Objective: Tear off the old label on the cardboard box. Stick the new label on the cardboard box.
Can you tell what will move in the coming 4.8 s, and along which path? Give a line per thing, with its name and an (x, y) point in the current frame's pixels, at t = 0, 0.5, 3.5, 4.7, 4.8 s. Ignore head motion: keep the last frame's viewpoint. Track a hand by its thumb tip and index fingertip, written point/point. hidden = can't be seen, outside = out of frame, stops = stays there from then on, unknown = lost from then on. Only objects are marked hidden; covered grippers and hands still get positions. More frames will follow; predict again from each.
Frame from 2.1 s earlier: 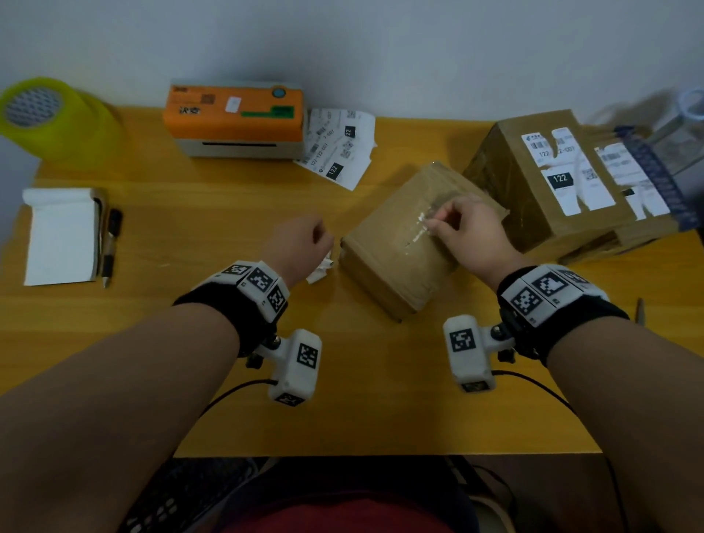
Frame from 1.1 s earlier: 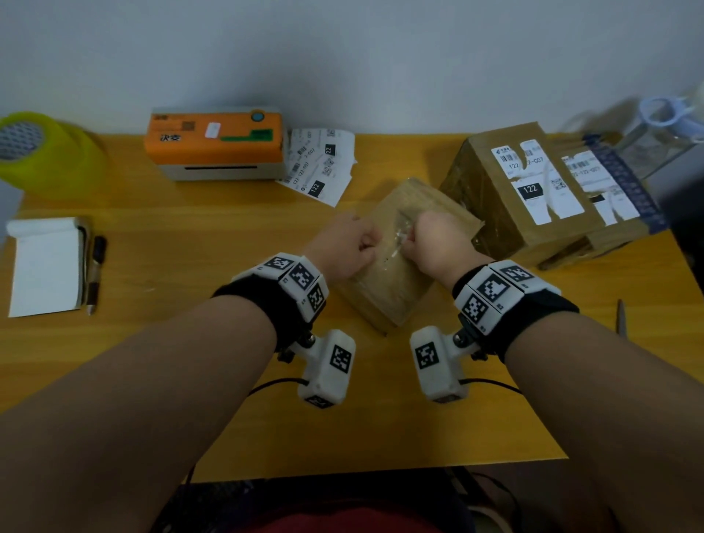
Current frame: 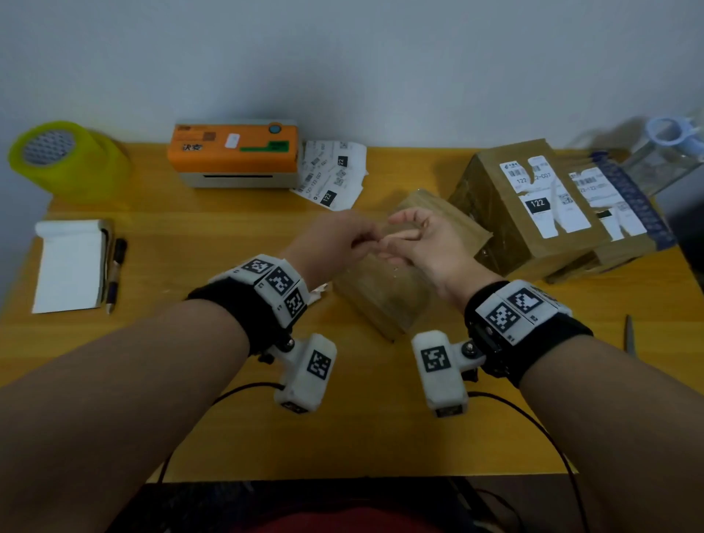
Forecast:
new white shipping label: (334, 185) (334, 185) (349, 171) (384, 157) (388, 165)
left hand: (378, 241)/(380, 240) (330, 223)/(329, 220) (272, 184)/(277, 188) (389, 132)/(397, 141) (390, 130)/(397, 135)
right hand: (377, 243)/(389, 222) (329, 228)/(331, 216) (354, 171)/(357, 166) (388, 144)/(385, 124) (398, 138)/(392, 119)

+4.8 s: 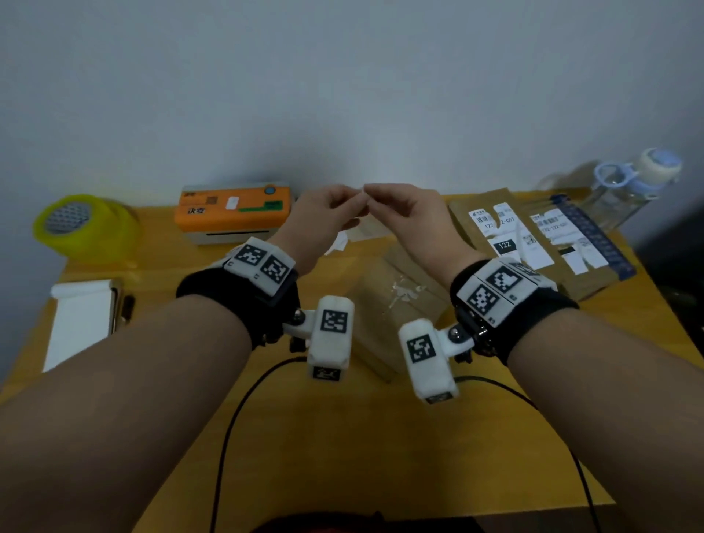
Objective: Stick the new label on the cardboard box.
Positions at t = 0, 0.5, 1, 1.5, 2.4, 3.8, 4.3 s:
new white shipping label: (367, 222) (371, 224) (370, 223) (356, 236) (373, 236) (372, 222) (372, 221)
left hand: (365, 197)/(372, 199) (363, 202)/(368, 203) (364, 201)/(366, 205) (360, 203)/(359, 207) (352, 219)/(358, 226) (391, 207)/(386, 220) (381, 223)/(380, 229)
right hand: (371, 203)/(366, 187) (375, 207)/(366, 193) (368, 206)/(365, 198) (363, 205)/(358, 205) (392, 209)/(388, 221) (386, 213)/(384, 221) (390, 215)/(389, 226)

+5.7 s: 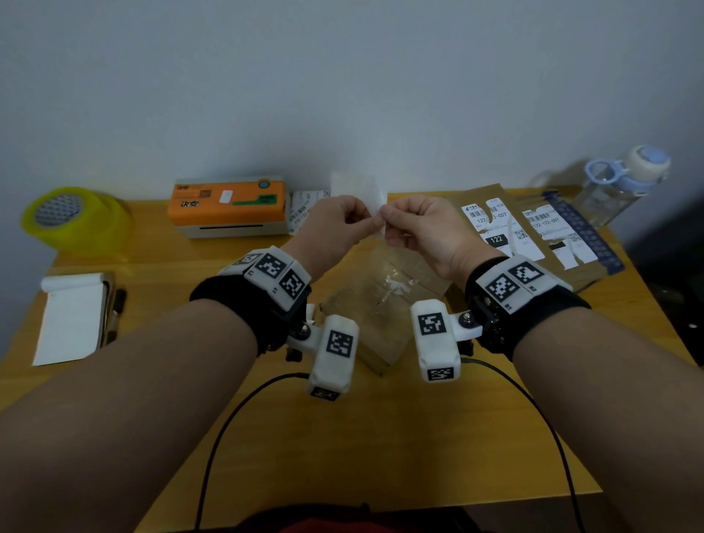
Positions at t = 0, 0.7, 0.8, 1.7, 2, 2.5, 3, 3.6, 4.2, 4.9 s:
new white shipping label: (361, 196) (363, 208) (360, 204) (365, 224) (368, 245) (365, 243) (365, 235) (363, 228) (346, 233) (329, 235)
left hand: (384, 215)/(373, 227) (377, 222)/(372, 235) (379, 219)/(375, 233) (371, 240)/(364, 245) (358, 252)/(352, 252) (359, 239)/(359, 244) (365, 218)/(359, 237) (344, 217)/(342, 240) (334, 236)/(330, 231) (319, 220)/(312, 230)
right hand: (379, 211)/(378, 218) (379, 233)/(382, 236) (379, 232)/(384, 233) (382, 239)/(384, 243) (392, 248)/(388, 242) (382, 212)/(369, 230) (376, 223)/(374, 235) (383, 221)/(384, 234) (359, 216)/(361, 231) (343, 225)/(336, 226)

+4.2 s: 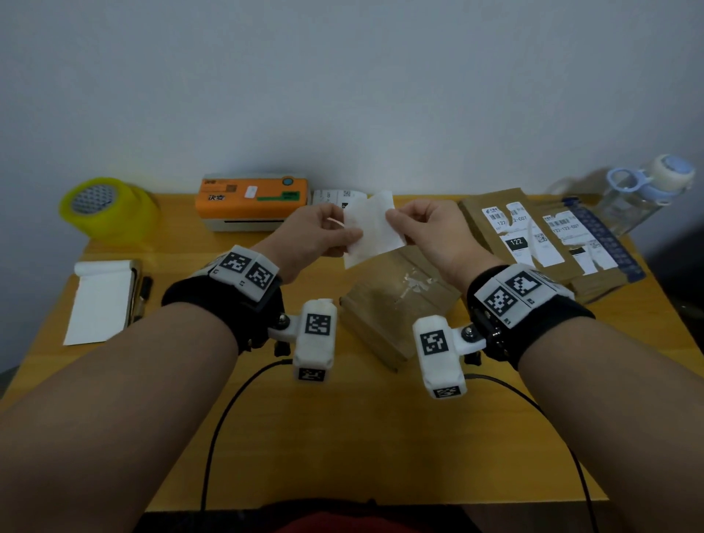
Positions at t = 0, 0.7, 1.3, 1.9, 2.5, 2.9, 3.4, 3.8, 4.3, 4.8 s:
new white shipping label: (372, 227) (354, 230) (362, 230) (363, 231) (366, 235) (363, 238) (396, 212) (395, 208) (403, 229) (408, 219)
translucent label backing paper: hidden hidden hidden hidden (311, 247) (298, 251) (252, 257) (284, 276) hidden hidden
left hand: (361, 230)/(356, 225) (345, 215)/(337, 224) (348, 215)/(345, 227) (335, 225)/(327, 238) (301, 234)/(290, 243) (280, 246)/(271, 257) (236, 263)/(241, 278) (280, 270)/(274, 284) (305, 299)/(300, 300) (335, 264)/(313, 278)
right hand: (386, 211)/(386, 226) (369, 220)/(362, 221) (376, 211)/(382, 227) (390, 215)/(397, 232) (398, 216)/(408, 232) (395, 219)/(407, 236) (424, 206)/(427, 229) (412, 194)/(420, 219) (414, 212)/(419, 228) (418, 188)/(407, 187)

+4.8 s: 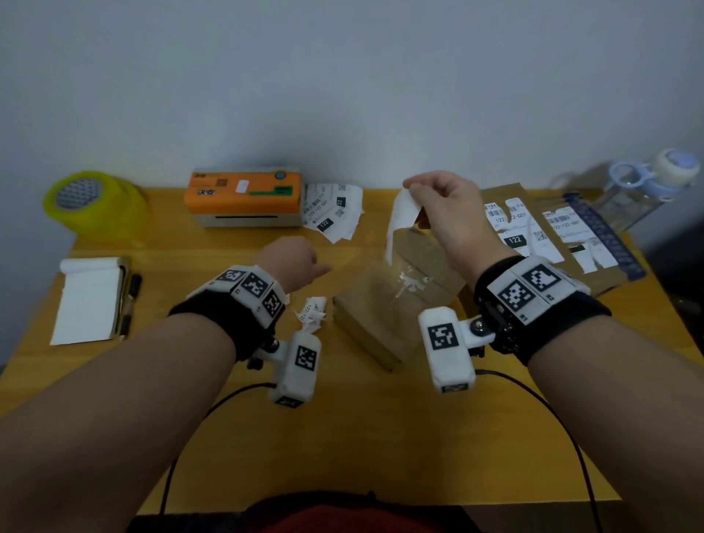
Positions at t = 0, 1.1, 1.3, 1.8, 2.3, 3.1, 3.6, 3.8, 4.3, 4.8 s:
small flat cardboard box: (398, 300) (398, 300) (398, 300) (403, 287) (388, 289) stops
new white shipping label: (403, 218) (377, 191) (408, 235) (410, 262) (393, 274) (391, 281) (390, 282) (390, 283) (395, 285) (389, 285)
left hand: (328, 263)/(305, 277) (343, 195)/(339, 204) (375, 245)/(375, 247) (379, 255)/(376, 262) (364, 273)/(356, 281) (362, 278)/(353, 284) (363, 282)/(354, 286) stops
right hand: (414, 185)/(402, 184) (414, 180)/(412, 190) (432, 219)/(432, 234) (435, 257)/(435, 269) (418, 258)/(431, 266) (421, 262)/(435, 272) (381, 300)/(386, 261) (405, 288)/(414, 252) (425, 301)/(431, 259) (383, 308)/(388, 265)

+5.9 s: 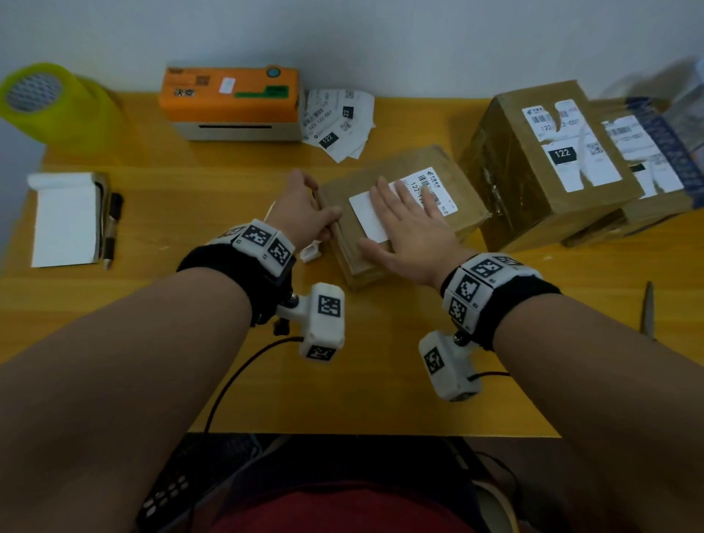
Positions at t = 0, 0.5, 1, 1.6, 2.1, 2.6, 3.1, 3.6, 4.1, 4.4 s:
small flat cardboard box: (400, 215) (401, 208) (401, 208) (401, 208) (398, 209) (394, 208) (394, 206) (396, 209) (402, 208) (426, 210)
new white shipping label: (403, 204) (397, 199) (397, 199) (397, 199) (398, 197) (397, 200) (398, 197) (401, 200) (404, 198) (430, 201)
left hand: (341, 205)/(318, 186) (353, 169)/(343, 159) (382, 233)/(365, 164) (379, 238)/(339, 155) (383, 192)/(327, 150) (345, 171)/(323, 170) (398, 202)/(322, 165) (371, 239)/(322, 166) (373, 181)/(338, 152) (398, 197)/(373, 187)
right hand: (359, 237)/(372, 186) (414, 181)/(417, 152) (411, 201)/(430, 162) (406, 198)/(419, 167) (413, 180)/(449, 142) (439, 156)/(462, 165) (403, 201)/(458, 156) (431, 206)/(460, 152) (445, 203)/(451, 222) (431, 201)/(446, 217)

